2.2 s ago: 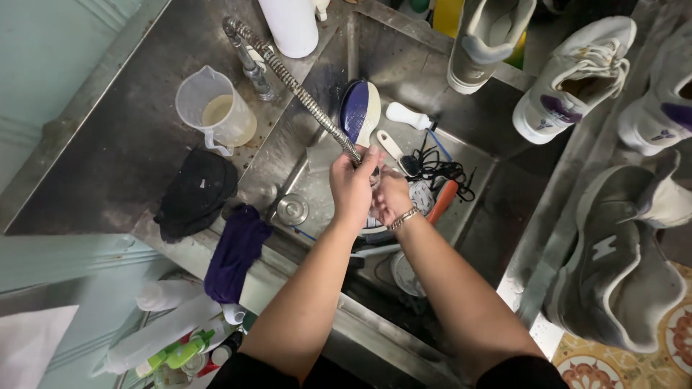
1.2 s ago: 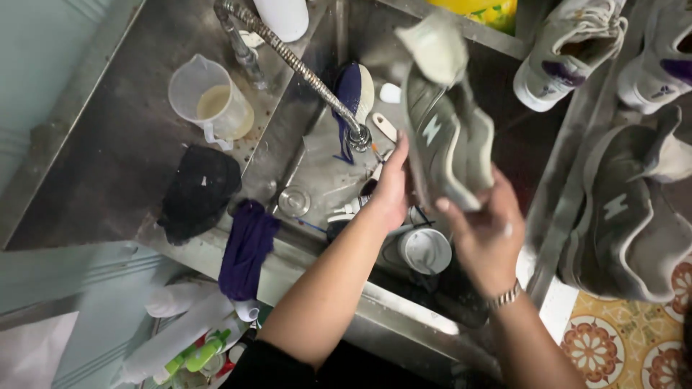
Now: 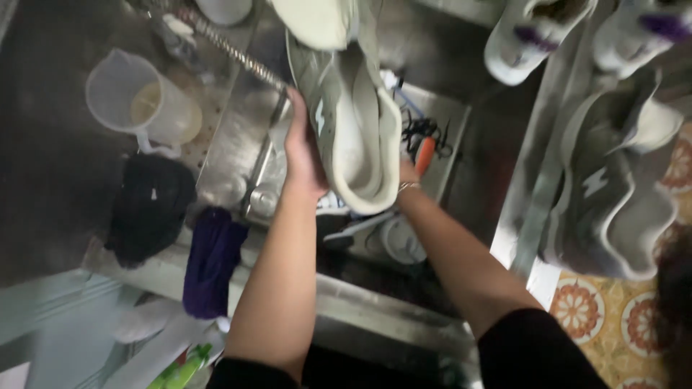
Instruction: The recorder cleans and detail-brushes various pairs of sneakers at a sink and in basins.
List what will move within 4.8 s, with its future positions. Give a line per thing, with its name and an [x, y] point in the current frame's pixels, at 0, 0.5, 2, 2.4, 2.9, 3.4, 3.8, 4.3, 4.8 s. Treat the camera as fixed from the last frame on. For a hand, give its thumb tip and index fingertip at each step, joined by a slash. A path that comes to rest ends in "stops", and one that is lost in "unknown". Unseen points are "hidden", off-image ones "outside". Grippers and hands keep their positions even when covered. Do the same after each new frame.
grey sneaker without laces: [346, 113] [348, 98] [399, 88] [404, 113] [409, 148] [411, 164] [410, 168] [405, 168] [404, 168]
blue paintbrush with orange bristles: hidden hidden [148, 42] [232, 21] [501, 94] [532, 240] [508, 238] [504, 239] [510, 241]
left hand: [288, 92]/[340, 78] [292, 88]/[344, 75] [372, 111]/[400, 111] [383, 121]/[405, 119] [367, 114]/[405, 122] [382, 126]/[414, 146] [377, 129]/[409, 141] stops
right hand: [378, 167]/[386, 154] [389, 151]/[387, 146] [134, 80]/[131, 70] [193, 48]/[203, 42] [508, 90]/[498, 117] [528, 235]/[545, 241] [493, 233]/[512, 236] stops

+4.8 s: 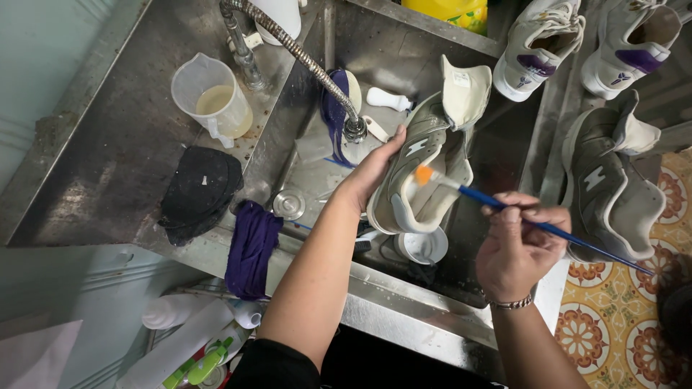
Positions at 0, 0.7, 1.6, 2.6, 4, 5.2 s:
grey sneaker without laces: [428, 160] [425, 148] [435, 108] [433, 159] [423, 166] [426, 166]
blue paintbrush with orange bristles: [524, 218] [553, 175] [242, 33] [542, 189] [492, 198] [498, 198]
right hand: [511, 211]/[529, 215] [563, 172]/[575, 183] [227, 60]/[224, 56] [556, 182]/[556, 196] [503, 192]/[505, 193] [507, 192]/[513, 194]

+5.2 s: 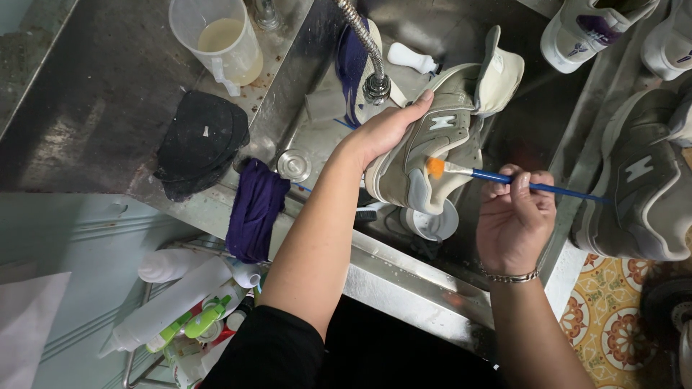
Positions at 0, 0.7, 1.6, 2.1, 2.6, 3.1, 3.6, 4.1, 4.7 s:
grey sneaker without laces: [438, 138] [439, 135] [435, 124] [437, 120] [436, 122] [429, 100] [441, 102] [471, 18] outside
blue paintbrush with orange bristles: [515, 182] [538, 185] [568, 198] [569, 196] [619, 211] [631, 174] hidden hidden [401, 60]
left hand: [431, 93]/[450, 117] [427, 88]/[452, 110] [418, 78]/[447, 98] [414, 75]/[446, 97] [413, 79]/[442, 102] [415, 62]/[445, 78] [418, 77]/[441, 90] [405, 74]/[428, 87] [420, 94]/[423, 99]
right hand: [527, 177]/[533, 179] [543, 178]/[547, 183] [567, 190]/[572, 198] [562, 188]/[562, 199] [577, 198]/[599, 210] [519, 180]/[531, 169] [490, 179]/[470, 147] [508, 63]/[491, 51] outside

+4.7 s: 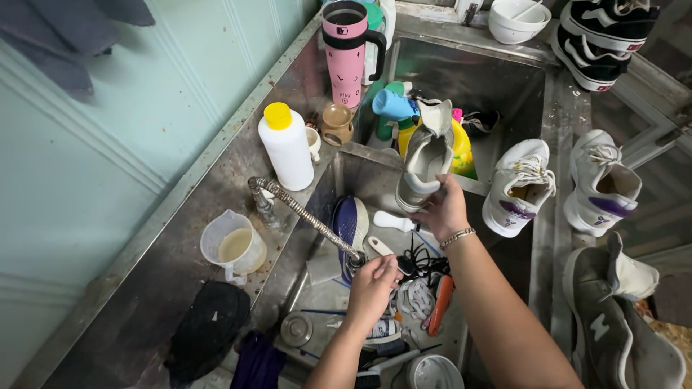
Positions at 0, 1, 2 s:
left hand: [394, 261]/[400, 260] [400, 261]/[395, 258] [373, 243]/[372, 265]
right hand: [442, 176]/[428, 176] [445, 201]/[432, 204] [373, 278]/[365, 261]

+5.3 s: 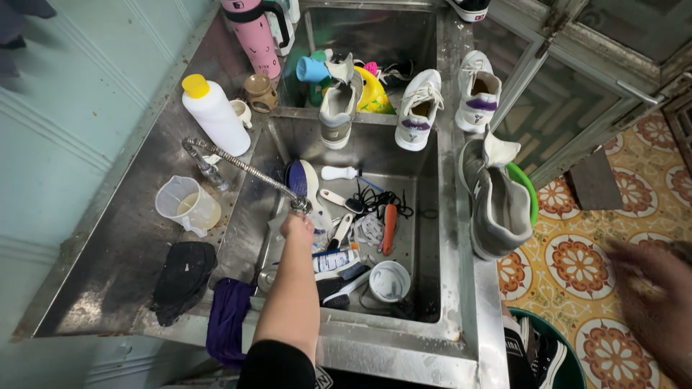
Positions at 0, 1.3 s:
white sneaker with purple heel: [418, 110] [298, 249]
left hand: [297, 203]/[299, 212] [309, 257]/[285, 254]
right hand: [625, 278]/[619, 249] [304, 289]/[304, 273]

